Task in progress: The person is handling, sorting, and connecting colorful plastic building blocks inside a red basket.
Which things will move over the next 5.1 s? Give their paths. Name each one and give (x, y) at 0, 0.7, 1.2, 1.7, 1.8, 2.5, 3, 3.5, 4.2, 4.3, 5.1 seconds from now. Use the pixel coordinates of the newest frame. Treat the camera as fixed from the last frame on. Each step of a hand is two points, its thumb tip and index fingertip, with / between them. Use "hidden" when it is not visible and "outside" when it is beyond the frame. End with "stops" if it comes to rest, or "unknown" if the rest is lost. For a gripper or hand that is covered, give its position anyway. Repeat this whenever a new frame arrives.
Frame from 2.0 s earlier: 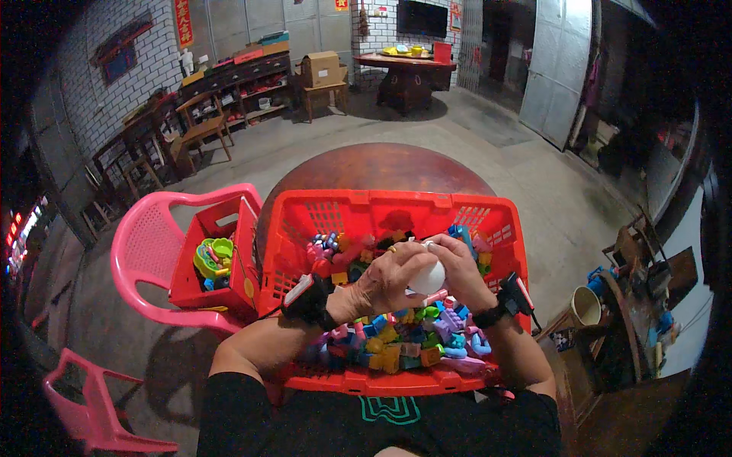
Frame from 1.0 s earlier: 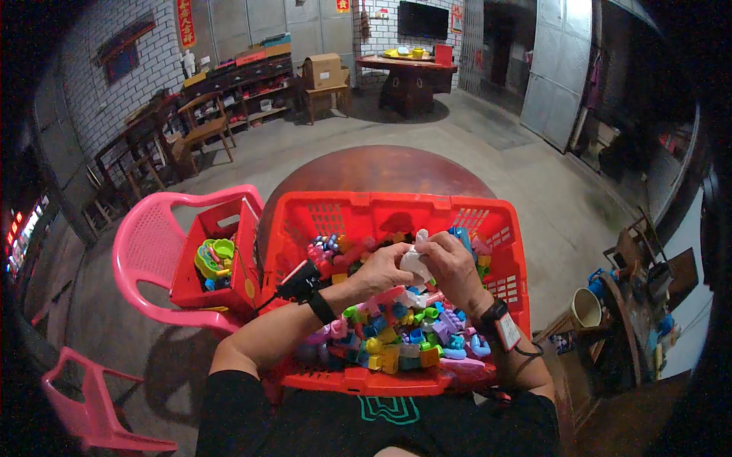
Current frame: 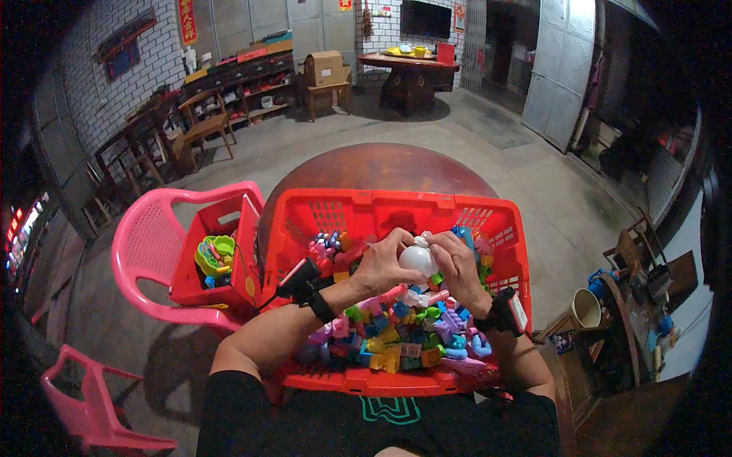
white plastic ball: (416, 262) (412, 263) (428, 270) (424, 258) (424, 255) (422, 248) (404, 260) (414, 259) (413, 258) (409, 257) (423, 259)
crumpled white wipe: (423, 242) (419, 254) (433, 244) (437, 242) (437, 241) (443, 238) (407, 248) (429, 243) (422, 243) (418, 247) (433, 239)
left hand: (423, 279)/(412, 245) (420, 280)/(418, 244) (423, 287)/(432, 251) (421, 279)/(425, 238) (420, 275)/(424, 238) (421, 269)/(422, 228) (413, 272)/(412, 240) (412, 274)/(417, 235) (416, 272)/(414, 239) (415, 271)/(412, 239) (424, 277)/(417, 222)
right hand: (433, 249)/(427, 242) (423, 260)/(424, 251) (436, 244)/(427, 247) (442, 253)/(429, 244) (441, 256)/(427, 240) (444, 240)/(434, 232) (417, 271)/(409, 258) (433, 249)/(425, 239) (430, 256)/(426, 239) (428, 260)/(423, 244) (438, 245)/(428, 241)

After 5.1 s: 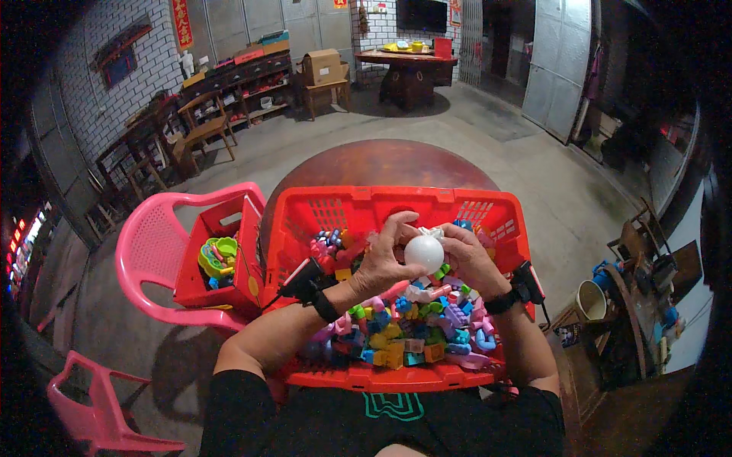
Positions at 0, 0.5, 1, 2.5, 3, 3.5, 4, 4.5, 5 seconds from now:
white plastic ball: (423, 254) (407, 239) (410, 236) (403, 210) (407, 230) (405, 233) (415, 246) (418, 255) (413, 247)
crumpled white wipe: (433, 233) (422, 235) (435, 231) (429, 237) (433, 235) (424, 239) (441, 238) (427, 247) (427, 235)
left hand: (424, 271)/(417, 217) (417, 246)/(405, 223) (416, 251)/(405, 218) (413, 234)/(396, 192) (418, 251)/(406, 211) (420, 251)/(400, 217) (422, 264)/(409, 228) (421, 258)/(415, 242) (419, 251)/(409, 232)
right hand: (439, 239)/(428, 235) (427, 253)/(422, 239) (436, 237)/(429, 230) (437, 237)/(429, 228) (441, 236)/(434, 224) (431, 241)/(430, 227) (441, 237)/(440, 226) (434, 241)/(430, 230) (433, 245)/(430, 233)

